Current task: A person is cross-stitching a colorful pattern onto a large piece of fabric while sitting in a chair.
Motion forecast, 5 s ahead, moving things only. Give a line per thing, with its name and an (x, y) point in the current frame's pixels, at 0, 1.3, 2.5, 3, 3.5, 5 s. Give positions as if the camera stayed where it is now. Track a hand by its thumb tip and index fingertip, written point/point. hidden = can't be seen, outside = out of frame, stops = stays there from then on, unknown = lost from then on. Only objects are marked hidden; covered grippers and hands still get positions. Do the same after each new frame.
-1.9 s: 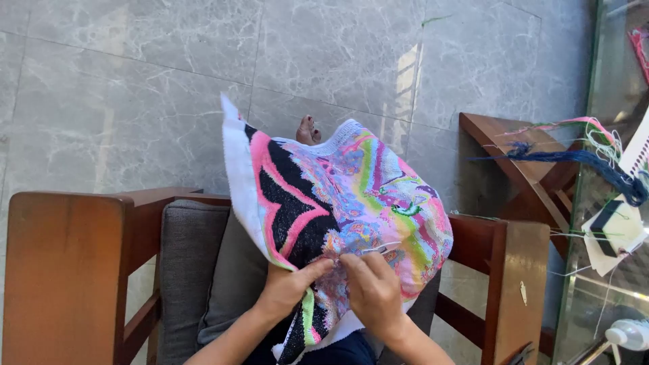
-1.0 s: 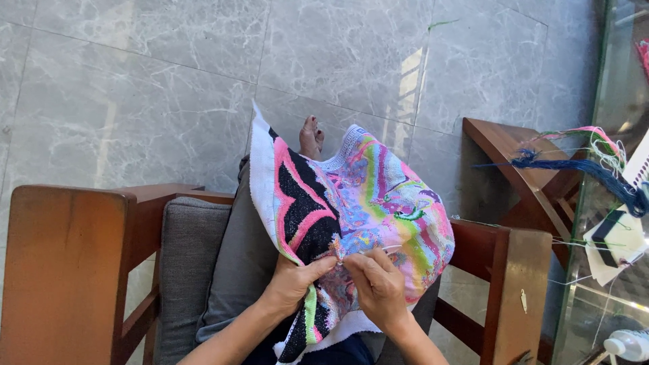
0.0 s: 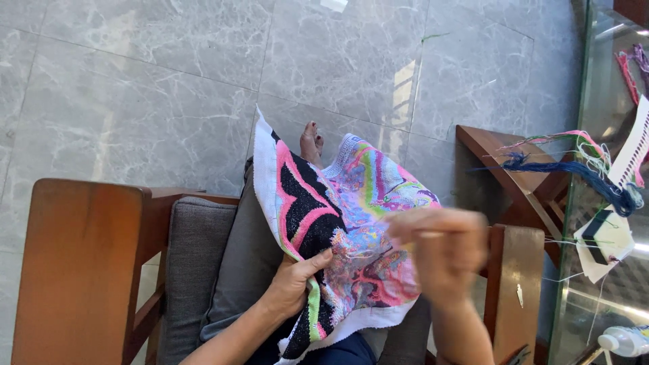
needle with white thread: (386, 227) (350, 254) stops
right hand: (432, 236)/(418, 229) (358, 261)/(354, 250) (353, 258)/(353, 252) (358, 261)/(355, 254) stops

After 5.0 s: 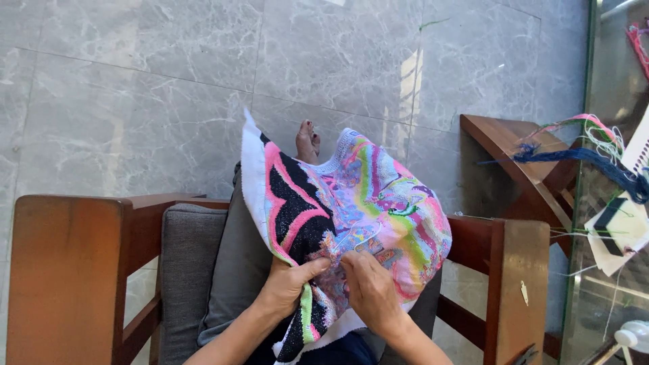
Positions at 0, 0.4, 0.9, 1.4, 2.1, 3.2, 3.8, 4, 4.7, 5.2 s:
needle with white thread: (340, 258) (338, 260) (336, 261) (335, 256) (336, 256) (325, 257) (541, 340) (529, 298) (332, 261) (332, 256)
left hand: (329, 262)/(315, 229) (328, 261)/(317, 230) (328, 262)/(313, 227) (329, 260)/(308, 225) (329, 260)/(320, 228) (325, 268)/(320, 233) (309, 243)/(307, 227) (314, 246)/(309, 223) (325, 258)/(309, 226) (326, 259)/(306, 225)
right hand: (346, 264)/(344, 259) (348, 268)/(343, 258) (347, 267)/(341, 257) (345, 263)/(338, 257) (345, 260)/(340, 254) (334, 262)/(328, 258) (549, 320)/(556, 306) (590, 315)/(582, 325) (340, 267)/(335, 263) (340, 264)/(337, 253)

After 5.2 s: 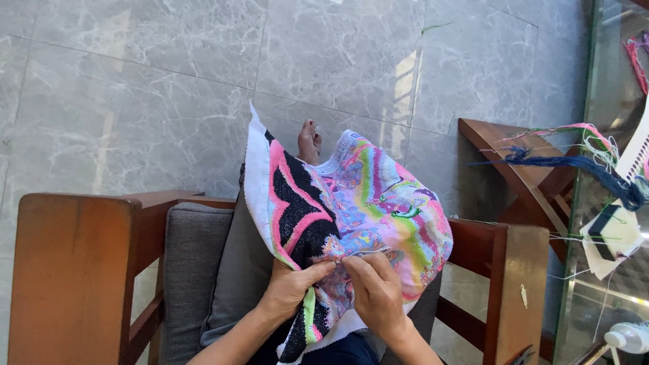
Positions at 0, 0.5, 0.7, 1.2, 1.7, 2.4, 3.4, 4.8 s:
needle with white thread: (342, 259) (341, 258) (341, 258) (339, 258) (342, 259) (342, 262) (538, 193) (342, 257)
right hand: (349, 267)/(346, 256) (351, 265)/(344, 258) (349, 266)/(342, 259) (346, 263)/(345, 258) (348, 261)/(345, 260) (349, 262)/(346, 260) (636, 203)/(602, 219) (353, 266)/(347, 255)

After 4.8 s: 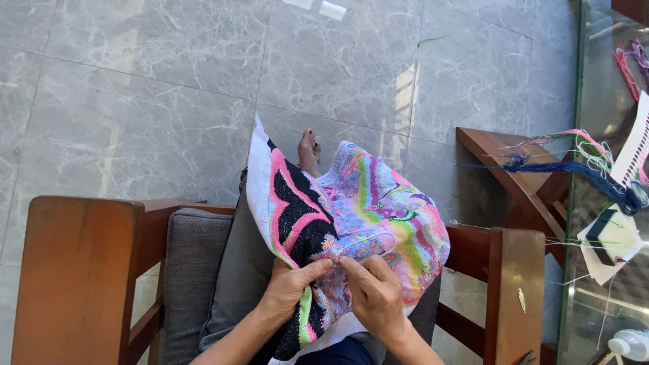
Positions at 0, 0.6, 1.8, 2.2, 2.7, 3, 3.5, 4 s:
needle with white thread: (339, 259) (339, 258) (344, 260) (335, 260) (336, 276) (373, 324) (359, 286) (340, 267)
left hand: (331, 261)/(314, 228) (330, 261)/(316, 231) (333, 273)/(323, 243) (337, 273)/(327, 248) (331, 269)/(327, 243) (325, 256)/(318, 232) (332, 270)/(312, 233) (331, 268)/(311, 232)
right hand: (350, 267)/(344, 257) (349, 264)/(343, 262) (350, 264)/(349, 264) (340, 268)/(334, 267) (338, 297)/(332, 289) (372, 312)/(369, 301) (379, 305)/(368, 299) (349, 273)/(346, 263)

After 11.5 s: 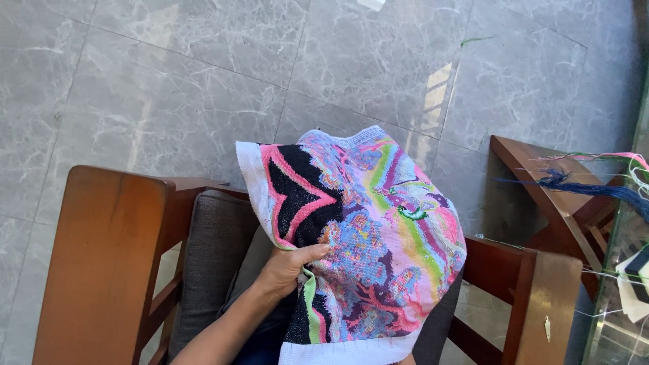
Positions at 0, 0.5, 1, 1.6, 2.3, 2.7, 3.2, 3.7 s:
needle with white thread: hidden hidden (408, 324) (359, 240) (316, 267) (316, 269) (337, 245) (336, 245)
left hand: (328, 248)/(323, 220) (325, 250)/(315, 216) (320, 244)/(315, 217) (319, 244)/(310, 216) (319, 240)/(313, 218) stops

